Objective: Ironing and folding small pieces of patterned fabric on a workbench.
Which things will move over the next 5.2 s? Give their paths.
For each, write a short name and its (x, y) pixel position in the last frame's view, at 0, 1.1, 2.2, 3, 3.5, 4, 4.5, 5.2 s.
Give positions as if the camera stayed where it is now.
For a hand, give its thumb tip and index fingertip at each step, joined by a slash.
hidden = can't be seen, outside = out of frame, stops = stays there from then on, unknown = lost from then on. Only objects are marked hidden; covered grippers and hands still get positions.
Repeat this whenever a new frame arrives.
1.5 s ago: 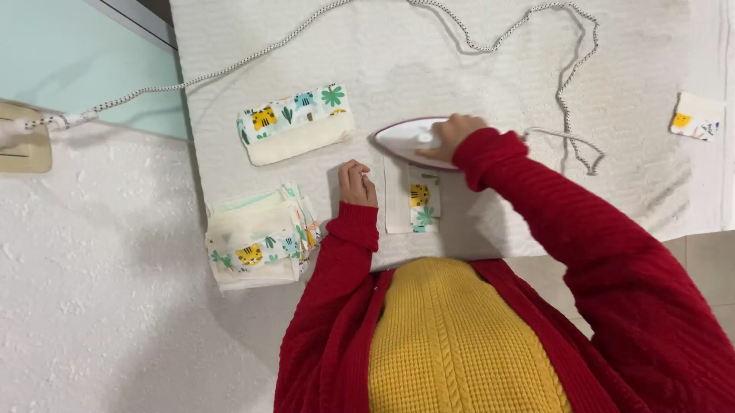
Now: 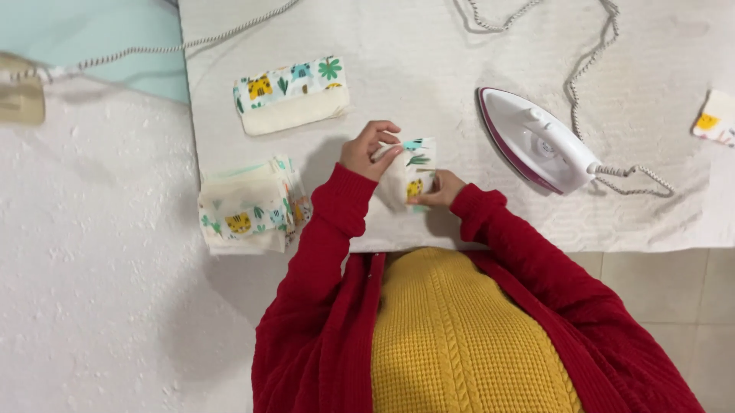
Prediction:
cream fabric piece with tiger and cactus print: (410, 173) (414, 191) (410, 189) (403, 189) (405, 188) (265, 211) (261, 229) hidden
cream fabric piece with tiger and palm print: (292, 95) (292, 95) (292, 95) (292, 95) (292, 95) (292, 95) (303, 110) (386, 140)
left hand: (402, 154)/(397, 135) (395, 178)/(392, 171) (388, 173)/(392, 167) (382, 191)/(380, 191) (381, 181)/(379, 179) (223, 227)/(222, 223) (256, 199)/(245, 188) (350, 150)/(351, 142)
right hand: (413, 202)/(415, 186) (395, 159)/(399, 162) (393, 159)/(398, 163) (380, 158)/(391, 154) (390, 176)/(384, 141) (305, 203)/(295, 181) (361, 127)/(359, 123) (415, 131)/(417, 125)

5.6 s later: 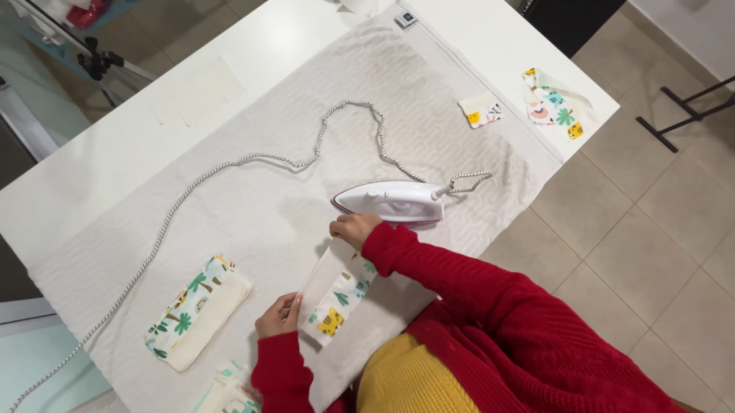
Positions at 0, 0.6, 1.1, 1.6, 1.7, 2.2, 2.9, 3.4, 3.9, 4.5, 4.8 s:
white and magenta iron: (393, 202) (373, 204) (355, 253) (316, 279) (309, 292) (331, 257) (373, 194) (376, 202) stops
cream fabric piece with tiger and palm print: (334, 291) (325, 276) (316, 289) (322, 249) (322, 249) (322, 249) (332, 251) (309, 291) (322, 283) (311, 286) (313, 286)
left hand: (299, 298)/(297, 294) (289, 300)/(287, 300) (289, 296)/(289, 298) (283, 301)/(286, 300) (275, 307)/(278, 307) (277, 303)/(270, 309) (328, 235)/(316, 235) (294, 299)/(285, 286) (289, 270)/(280, 267) (271, 267)/(268, 264) (270, 269)/(267, 266)
right hand: (337, 238)/(335, 234) (368, 207)/(379, 186) (355, 251)/(371, 240) (311, 280)/(331, 269) (307, 297)/(327, 287) (328, 257)/(346, 243) (358, 204)/(362, 177) (318, 283)/(314, 279) (301, 254)/(300, 244) (301, 241)/(298, 238) (302, 239)/(299, 237)

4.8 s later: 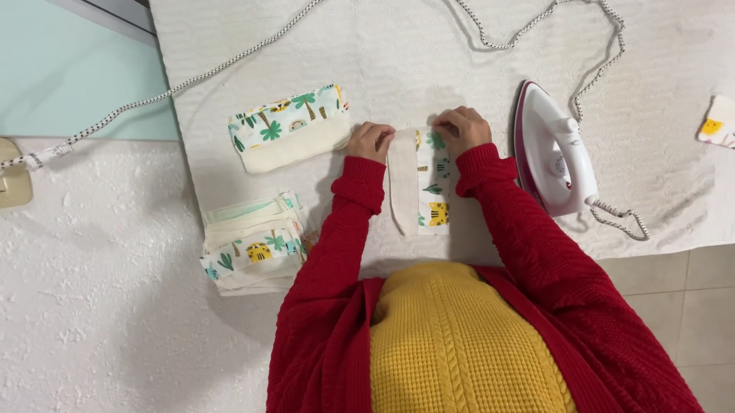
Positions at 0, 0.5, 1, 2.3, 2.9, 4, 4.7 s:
white and magenta iron: (554, 150) (554, 150) (554, 150) (534, 144) (474, 135) (439, 122) (431, 118)
left hand: (391, 136)/(390, 132) (386, 139)/(393, 135) (385, 143)/(394, 135) (428, 161)/(424, 123) (412, 163)/(397, 132) (366, 170)/(360, 158) (366, 164)/(367, 157)
right hand: (439, 127)/(438, 123) (441, 131)/(439, 130) (441, 136)/(435, 131) (533, 128)/(557, 140) (466, 147)/(494, 131) (421, 142)/(448, 116) (412, 133)/(435, 110)

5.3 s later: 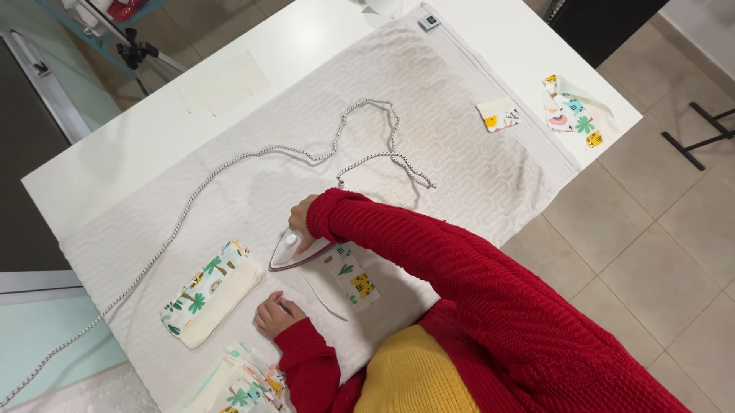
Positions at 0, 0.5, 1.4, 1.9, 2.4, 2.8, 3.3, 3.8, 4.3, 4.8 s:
white and magenta iron: (305, 240) (306, 242) (307, 244) (318, 235) (357, 213) (394, 201) (408, 198) stops
left hand: (282, 300)/(279, 295) (282, 301)/(280, 295) (282, 302)/(278, 294) (283, 302)/(279, 297) (287, 286)/(282, 275) (307, 250)/(301, 241) (316, 246)/(312, 246) (282, 301)/(260, 289) (325, 314)/(309, 303) (319, 252)/(311, 239)
right hand: (302, 257)/(312, 232) (302, 258)/(312, 233) (302, 259)/(313, 231) (312, 251)/(321, 222) (352, 226)/(365, 201) (381, 205)/(405, 189) (360, 240)/(361, 223) (351, 258)/(335, 243) (322, 244)/(306, 221) (330, 229)/(323, 221)

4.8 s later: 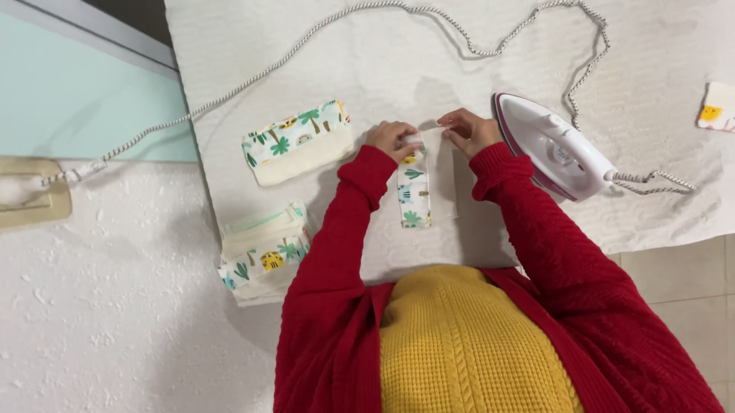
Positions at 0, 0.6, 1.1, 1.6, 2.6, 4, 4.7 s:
white and magenta iron: (552, 147) (552, 147) (552, 147) (552, 147) (480, 131) (449, 125) (411, 127)
left hand: (419, 152)/(417, 134) (389, 139)/(390, 135) (386, 151)/(391, 139) (420, 162)/(419, 130) (419, 162)/(411, 129) (393, 166)/(382, 143) (367, 181)/(361, 162)
right hand: (443, 134)/(441, 121) (437, 127)/(436, 123) (439, 127)/(436, 125) (450, 134)/(438, 125) (469, 142)/(497, 125) (437, 144)/(462, 119) (404, 146)/(424, 120)

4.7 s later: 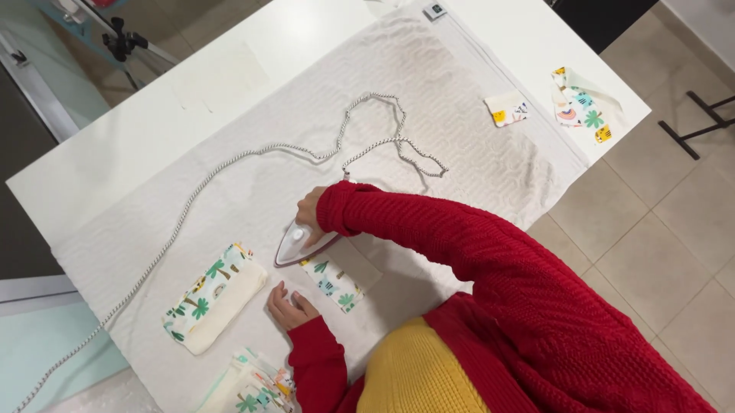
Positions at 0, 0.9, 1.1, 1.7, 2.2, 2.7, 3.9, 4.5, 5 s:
left hand: (294, 296)/(280, 284) (325, 326)/(311, 319) (334, 324)/(318, 316) (327, 317)/(326, 310) (355, 322)/(343, 298) (337, 318)/(325, 301) stops
right hand: (308, 252)/(315, 223) (382, 268)/(379, 264) (390, 275)/(388, 263) (362, 284)/(355, 281) (365, 285)/(359, 282) (271, 244)/(262, 217) (296, 251)/(308, 224) (293, 255)/(307, 227) (293, 247)/(307, 220)

